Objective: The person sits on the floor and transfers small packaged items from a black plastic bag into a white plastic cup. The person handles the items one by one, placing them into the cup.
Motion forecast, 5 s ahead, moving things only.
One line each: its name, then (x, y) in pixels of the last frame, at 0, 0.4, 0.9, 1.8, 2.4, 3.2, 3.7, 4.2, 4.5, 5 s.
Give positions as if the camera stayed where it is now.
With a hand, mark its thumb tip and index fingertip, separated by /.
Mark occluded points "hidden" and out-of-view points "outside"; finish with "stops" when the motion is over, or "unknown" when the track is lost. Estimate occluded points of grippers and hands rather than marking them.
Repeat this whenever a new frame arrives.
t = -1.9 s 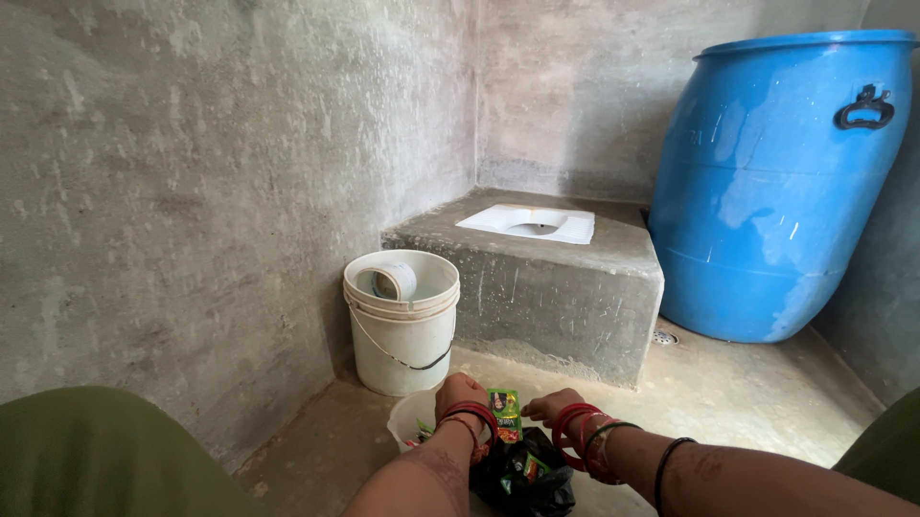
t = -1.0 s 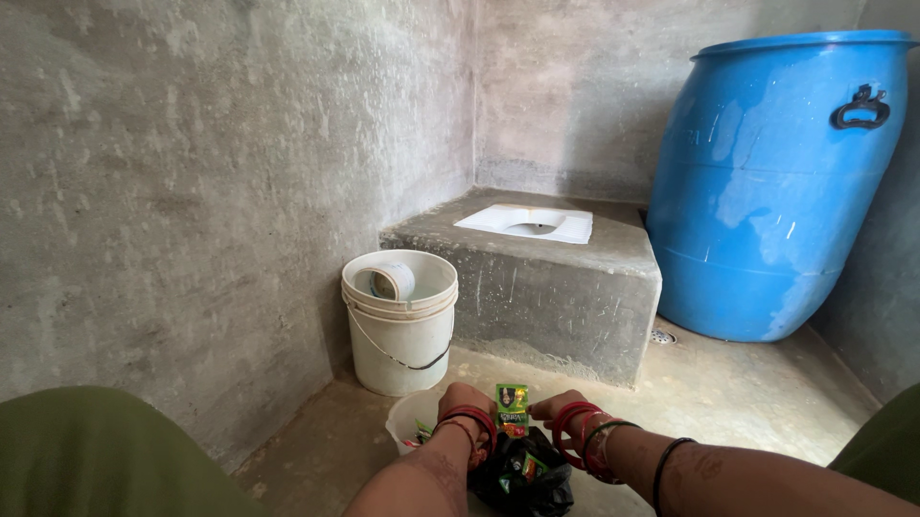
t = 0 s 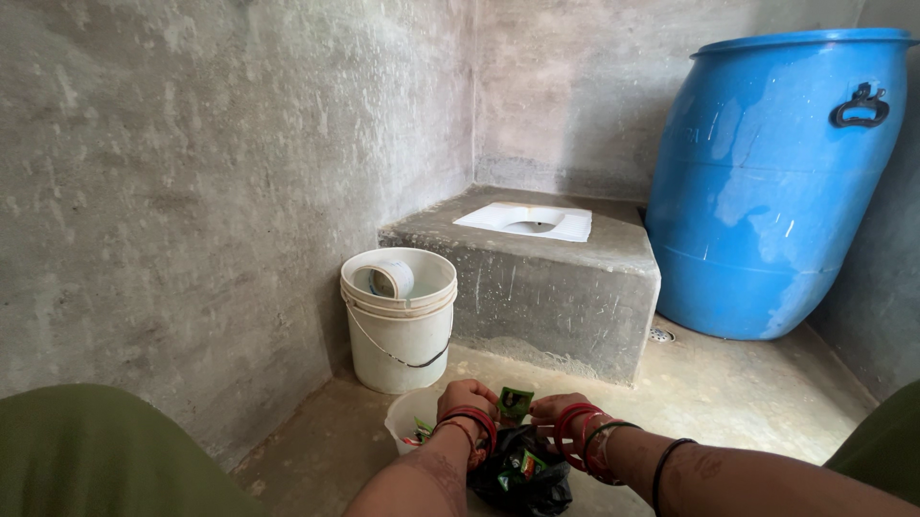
black plastic bag: (522, 475) (522, 475) (522, 475) (516, 457) (512, 454) (522, 445) (525, 449) (531, 451) (533, 460) (536, 464)
green sachet: (513, 406) (512, 415) (510, 413) (526, 461) (519, 465) (515, 442) hidden hidden hidden hidden
left hand: (493, 416)/(495, 404) (489, 413)/(497, 406) (492, 415)/(495, 412) (506, 458)/(511, 469) (487, 463)/(504, 467) (487, 454)/(490, 443) (496, 429)/(494, 417) (498, 433)/(501, 425) (497, 433)/(510, 432) (513, 451)/(507, 448)
right hand: (536, 405)/(529, 409) (537, 405)/(526, 415) (537, 423)/(527, 415) (540, 441)/(535, 431) (528, 447)/(506, 433) (535, 416)/(520, 401) (540, 419)/(526, 406) (532, 425)/(522, 395) (527, 425)/(523, 422) (520, 416)/(518, 413)

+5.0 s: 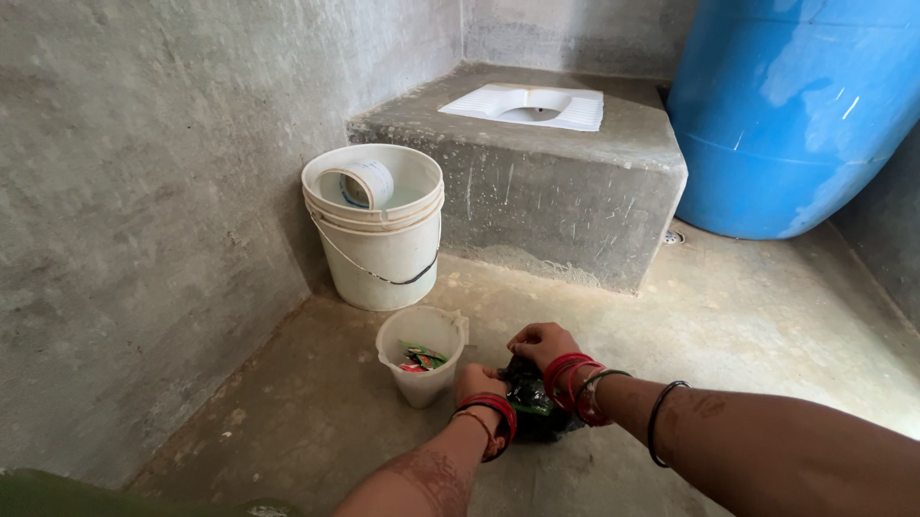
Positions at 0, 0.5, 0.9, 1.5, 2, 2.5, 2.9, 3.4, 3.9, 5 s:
left hand: (508, 385)/(500, 381) (481, 374)/(482, 384) (477, 378)/(480, 385) (479, 384)/(502, 372) (480, 368)/(486, 377) (487, 393)/(492, 384) (488, 383)/(488, 368) (491, 393)/(493, 393) (482, 376)/(486, 365) (484, 377)/(487, 371)
right hand: (516, 348)/(514, 344) (544, 359)/(549, 341) (555, 380)/(586, 363) (580, 400)/(580, 392) (590, 389)/(580, 369) (578, 406)/(565, 384) (583, 398)/(573, 371) (576, 403)/(571, 370) (584, 408)/(574, 368) (570, 404)/(573, 368)

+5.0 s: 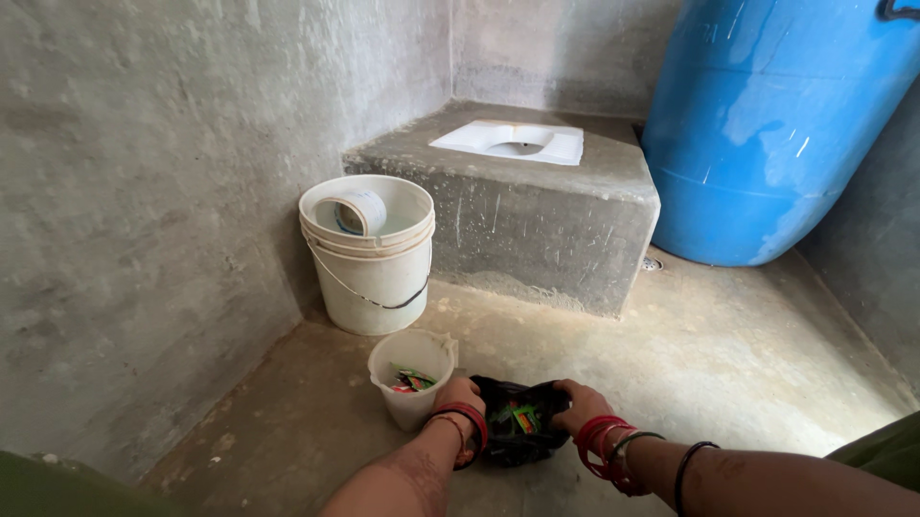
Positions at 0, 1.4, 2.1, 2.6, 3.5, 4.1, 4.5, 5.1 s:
green shampoo sachet: hidden hidden hidden hidden (404, 355) (388, 345) (402, 347) (450, 343)
left hand: (474, 396)/(476, 391) (424, 380)/(420, 373) (413, 387)/(410, 379) (415, 379)/(398, 371) (413, 373)/(411, 377) (393, 359)/(395, 359) (399, 349)/(409, 366) (415, 347)/(426, 349)
right hand: (556, 422)/(558, 387) (473, 414)/(472, 359) (452, 419)/(442, 361) (456, 421)/(445, 361) (456, 426)/(445, 364) (473, 414)/(465, 358) (484, 414)/(477, 356) (500, 357)/(505, 362)

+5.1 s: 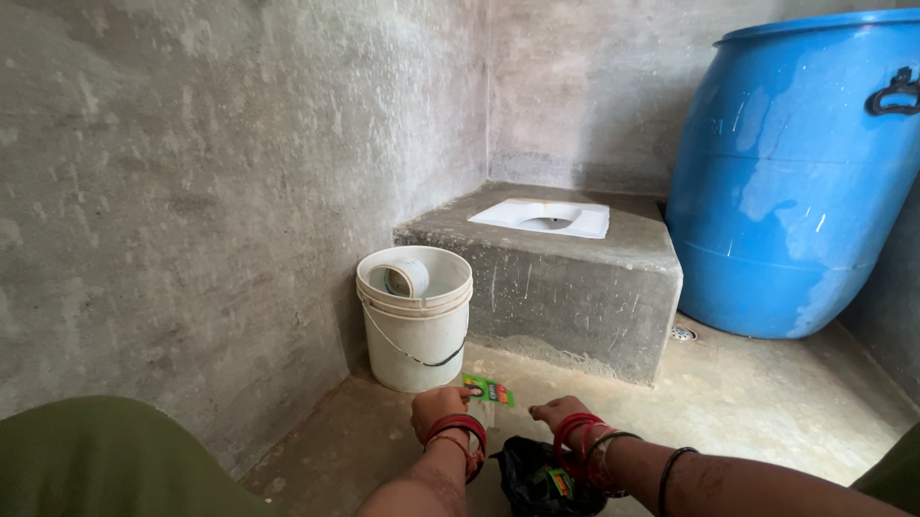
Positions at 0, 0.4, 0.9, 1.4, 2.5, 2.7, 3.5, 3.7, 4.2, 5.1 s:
green shampoo sachet: (489, 389) (511, 395) (519, 395) (531, 403) (545, 434) (541, 446) (550, 459) stops
left hand: (460, 392)/(469, 394) (472, 394)/(484, 395) (480, 393)/(493, 395) (483, 396)/(503, 406) (503, 441)/(508, 442) (514, 444)/(513, 447) (533, 463)/(531, 466) (533, 462)/(532, 467) (531, 455)/(530, 462) (536, 453)/(529, 465)
right hand: (532, 410)/(537, 416) (537, 404)/(539, 416) (546, 408)/(546, 414) (565, 416)/(560, 418) (577, 447)/(574, 447) (579, 446)/(576, 451) (576, 461)/(565, 476) (571, 460)/(559, 473) (570, 456)/(550, 470) (572, 449)/(563, 458)

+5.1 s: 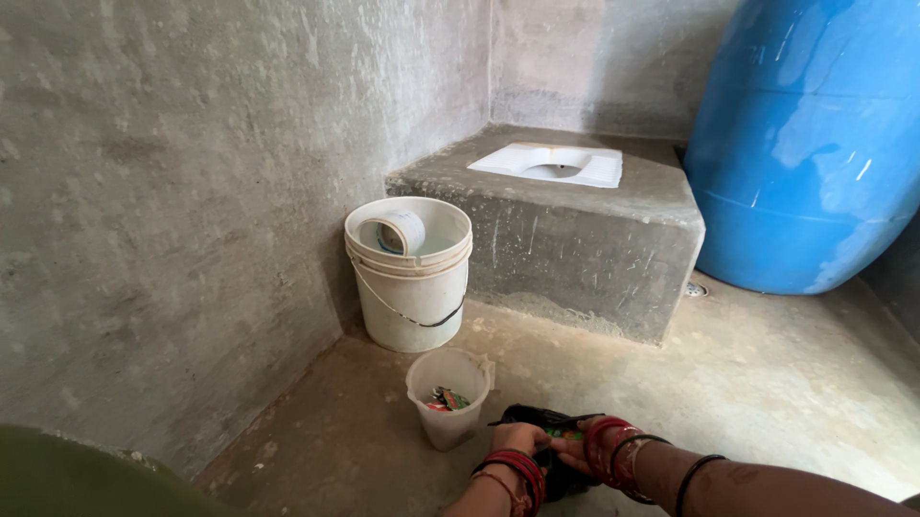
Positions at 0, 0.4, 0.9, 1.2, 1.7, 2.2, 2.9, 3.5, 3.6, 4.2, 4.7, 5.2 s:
left hand: (547, 433)/(539, 444) (556, 426)/(544, 433) (565, 409)/(549, 409) (567, 404)/(545, 381) (544, 402)/(529, 385) (555, 401)/(522, 341) (541, 395)/(499, 337) (508, 401)/(467, 353) (484, 402)/(451, 360) (445, 394)/(430, 377) (456, 395)/(448, 389) (454, 391)/(447, 386)
right hand: (585, 424)/(574, 432) (592, 420)/(575, 435) (586, 401)/(576, 423) (573, 397)/(577, 403) (561, 391)/(568, 368) (555, 376)/(575, 330) (532, 387)/(553, 335) (524, 388)/(539, 346) (519, 388)/(534, 347) (498, 412)/(493, 371) (487, 423)/(482, 376) (485, 421)/(481, 375)

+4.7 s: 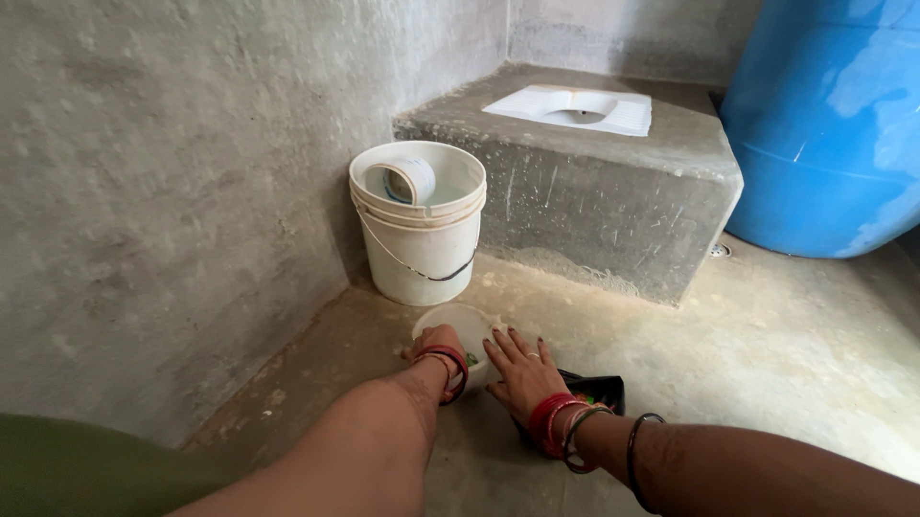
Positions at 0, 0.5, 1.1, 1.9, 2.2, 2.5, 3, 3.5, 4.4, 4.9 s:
small blue and white sachet: hidden hidden hidden hidden hidden hidden (471, 318) (508, 301) (538, 310) (531, 325)
left hand: (459, 357)/(450, 350) (457, 352)/(450, 347) (461, 348)/(455, 352) (463, 341)/(457, 347) (461, 342)/(456, 348) (453, 329)/(449, 335) (458, 359)/(466, 331) (472, 349)/(498, 311) (481, 369)/(510, 333) (476, 375)/(507, 336)
right hand: (491, 388)/(487, 339) (489, 386)/(487, 338) (486, 383)/(485, 335) (486, 382)/(488, 335) (486, 383)/(488, 334) (484, 386)/(487, 338) (488, 334)/(498, 322) (530, 305)/(518, 318) (557, 311)/(558, 312) (564, 318)/(557, 319)

